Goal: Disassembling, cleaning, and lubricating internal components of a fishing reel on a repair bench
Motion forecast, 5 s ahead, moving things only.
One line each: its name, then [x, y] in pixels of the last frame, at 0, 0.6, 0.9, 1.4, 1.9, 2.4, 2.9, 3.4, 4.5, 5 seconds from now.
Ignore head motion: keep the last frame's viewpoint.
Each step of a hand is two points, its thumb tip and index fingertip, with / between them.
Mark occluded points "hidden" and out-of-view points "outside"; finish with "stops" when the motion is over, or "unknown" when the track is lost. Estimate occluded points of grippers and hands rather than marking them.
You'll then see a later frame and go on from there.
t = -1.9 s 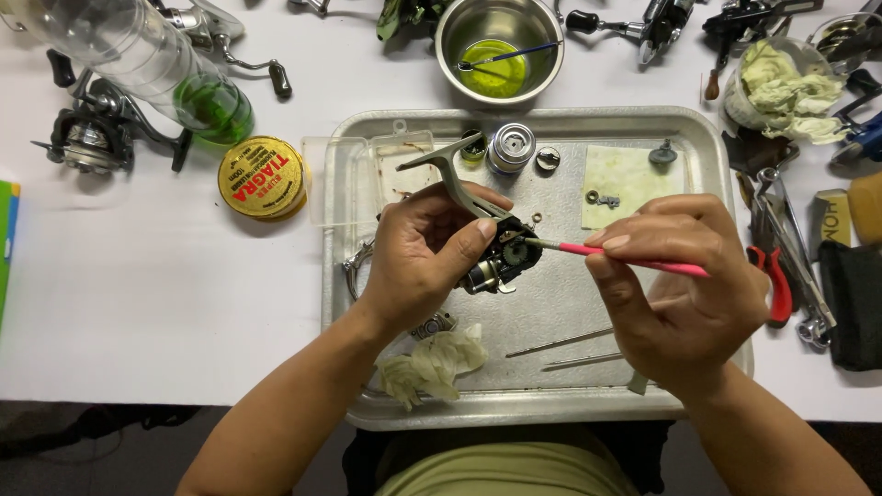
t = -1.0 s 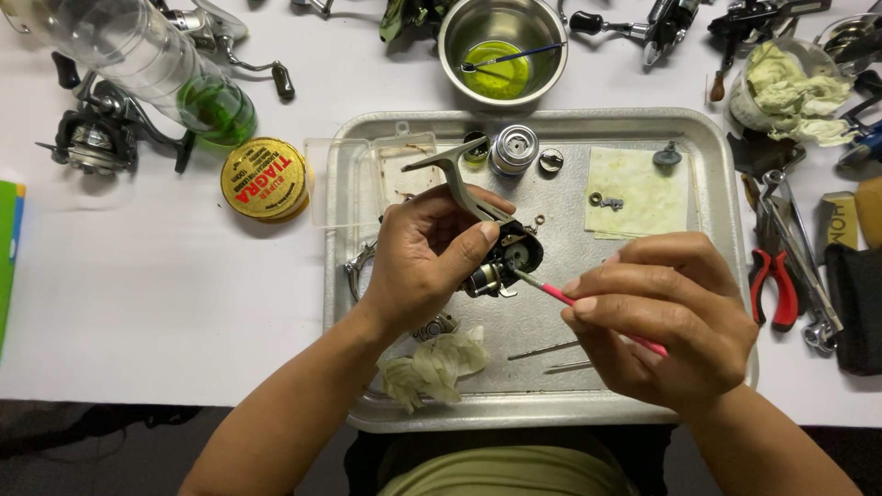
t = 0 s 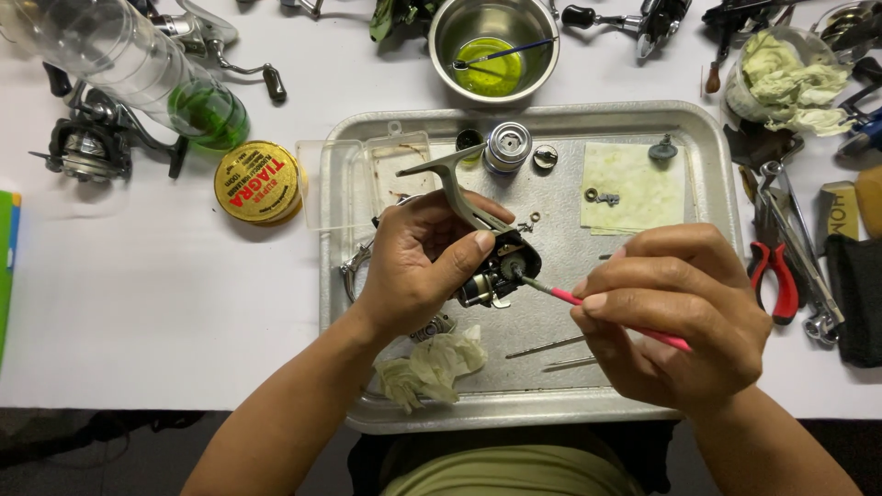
open fishing reel body with gray foot: [492, 255] [494, 260] [483, 236] [417, 191] [424, 192] [428, 191] stops
pink-handled brush: [595, 307] [607, 284] [645, 256] [513, 136] [493, 133] [501, 130] [491, 137] [488, 136] [489, 134] [486, 141]
left hand: [490, 237]/[505, 220] [497, 245]/[510, 229] [477, 220]/[488, 208] [388, 174]/[400, 155] [398, 175]/[406, 158] stops
right hand: [585, 301]/[598, 308] [577, 275]/[596, 277] [619, 253]/[651, 250] [498, 136]/[502, 136] [480, 142]/[479, 133] [481, 137]/[486, 131] [476, 142]/[480, 136] [480, 143]/[473, 131] [472, 139]/[474, 132] [469, 137]/[472, 141]

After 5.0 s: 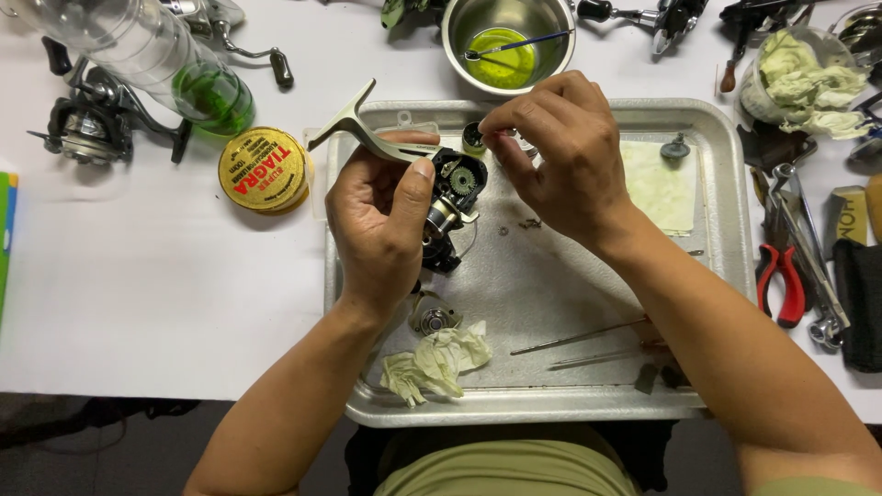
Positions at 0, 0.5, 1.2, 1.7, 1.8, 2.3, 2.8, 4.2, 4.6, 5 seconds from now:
open fishing reel body with gray foot: [449, 182] [466, 193] [498, 226] [498, 231] [499, 233] [498, 236] [500, 239] [517, 230] [577, 298] [580, 310]
pink-handled brush: [504, 130] [693, 86] [624, 229] [614, 252] [619, 258] [603, 279] [599, 278] [824, 235] [872, 245] [854, 283]
left hand: [423, 162]/[431, 145] [442, 175]/[453, 155] [489, 208]/[502, 193] [488, 211]/[504, 196] [490, 212]/[506, 199] [490, 214]/[506, 200] [493, 217]/[508, 204] [501, 201]/[516, 194] [585, 279]/[562, 286] [588, 293]/[572, 286]
right hand: [487, 125]/[490, 130] [682, 75]/[737, 62] [592, 229]/[627, 224] [588, 244]/[604, 253] [602, 256]/[615, 264] [590, 279]/[596, 283] [596, 291]/[602, 287] [845, 236]/[868, 241] outside outside

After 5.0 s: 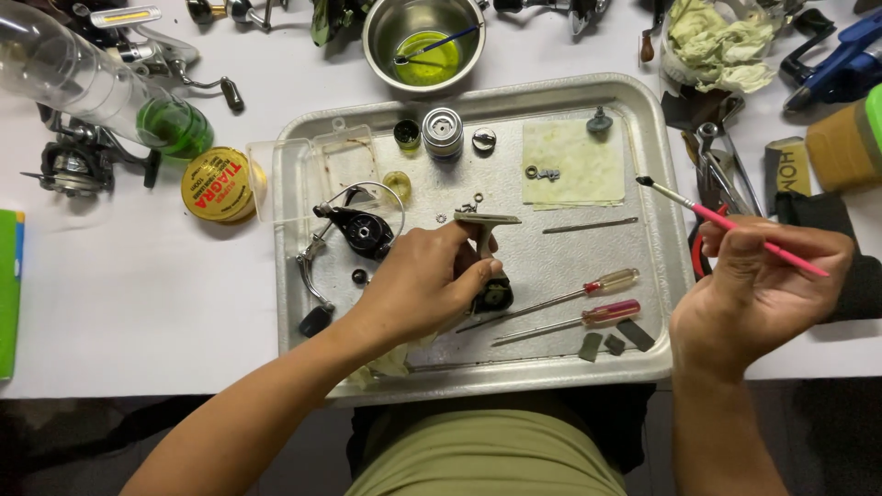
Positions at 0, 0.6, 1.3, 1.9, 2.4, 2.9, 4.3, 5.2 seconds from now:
pink-handled brush: [730, 227] [721, 225] [741, 232] [749, 233] [747, 231] [719, 226] [678, 263] [580, 265]
small gray metal slider part: [549, 175] [549, 175] [549, 175] [513, 215] [470, 264] [466, 286] [484, 285] [494, 308]
left hand: [498, 265]/[487, 262] [497, 265]/[477, 238] [526, 196]/[518, 196] [537, 161]/[549, 175] [459, 268]/[467, 243] [451, 294]/[460, 273] [469, 296]/[479, 270] [478, 316]/[489, 285]
right hand: [748, 230]/[770, 235] [737, 218]/[762, 241] [762, 229]/[778, 248] [772, 228]/[785, 253] [768, 236]/[786, 250] [735, 225]/[759, 239] [696, 282]/[716, 269] [581, 264]/[605, 252]

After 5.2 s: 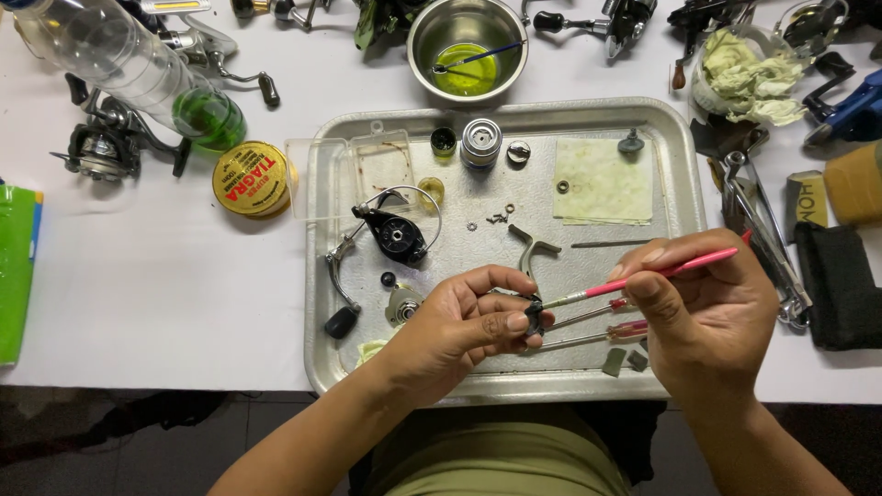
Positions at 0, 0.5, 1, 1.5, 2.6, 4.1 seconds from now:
pink-handled brush: [634, 280] [659, 302] [656, 239] [481, 109] [456, 120] [474, 101]
small gray metal slider part: [533, 317] [536, 316] [496, 306] [450, 288] [465, 293] [456, 283]
left hand: [523, 324]/[530, 294] [524, 323]/[528, 295] [487, 315]/[495, 285] [438, 299]/[444, 269] [453, 300]/[462, 279] [445, 290]/[450, 263]
right hand: [638, 279]/[658, 269] [653, 299]/[687, 294] [645, 241]/[676, 235] [455, 123]/[470, 118] [446, 133]/[448, 123] [454, 107]/[460, 107]

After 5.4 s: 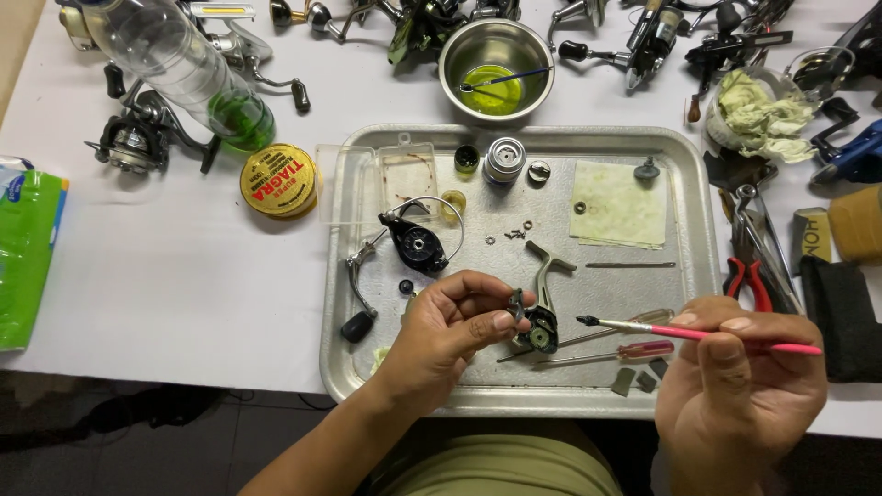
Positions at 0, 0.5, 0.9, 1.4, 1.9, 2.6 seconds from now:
pink-handled brush: [697, 335] [693, 343] [679, 355] [630, 362] [629, 374] [645, 380]
small gray metal slider part: [517, 304] [512, 312] [512, 312] [521, 321] stops
left hand: [509, 322]/[504, 298] [502, 313]/[502, 302] [502, 313]/[494, 302] [508, 325]/[496, 313] stops
right hand: [722, 341]/[739, 336] [717, 349]/[734, 344] [696, 360]/[717, 357] [631, 364]/[663, 370] [633, 373]/[667, 378] [649, 383]/[687, 387]

